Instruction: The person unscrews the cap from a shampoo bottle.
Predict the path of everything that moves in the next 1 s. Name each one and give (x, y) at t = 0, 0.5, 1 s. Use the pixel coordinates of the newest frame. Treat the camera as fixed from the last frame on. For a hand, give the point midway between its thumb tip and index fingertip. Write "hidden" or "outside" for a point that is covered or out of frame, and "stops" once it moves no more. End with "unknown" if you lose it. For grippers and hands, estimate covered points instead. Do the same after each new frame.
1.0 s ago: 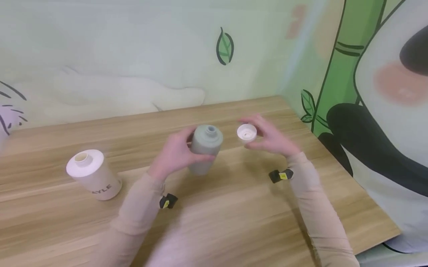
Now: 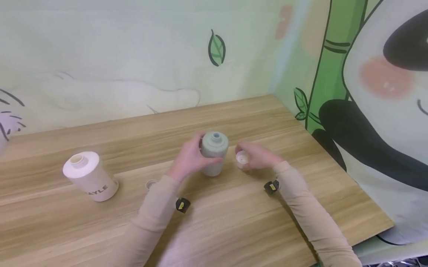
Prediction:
left hand: (213, 146) (213, 148) (199, 150)
right hand: (235, 159) (233, 157) (221, 138)

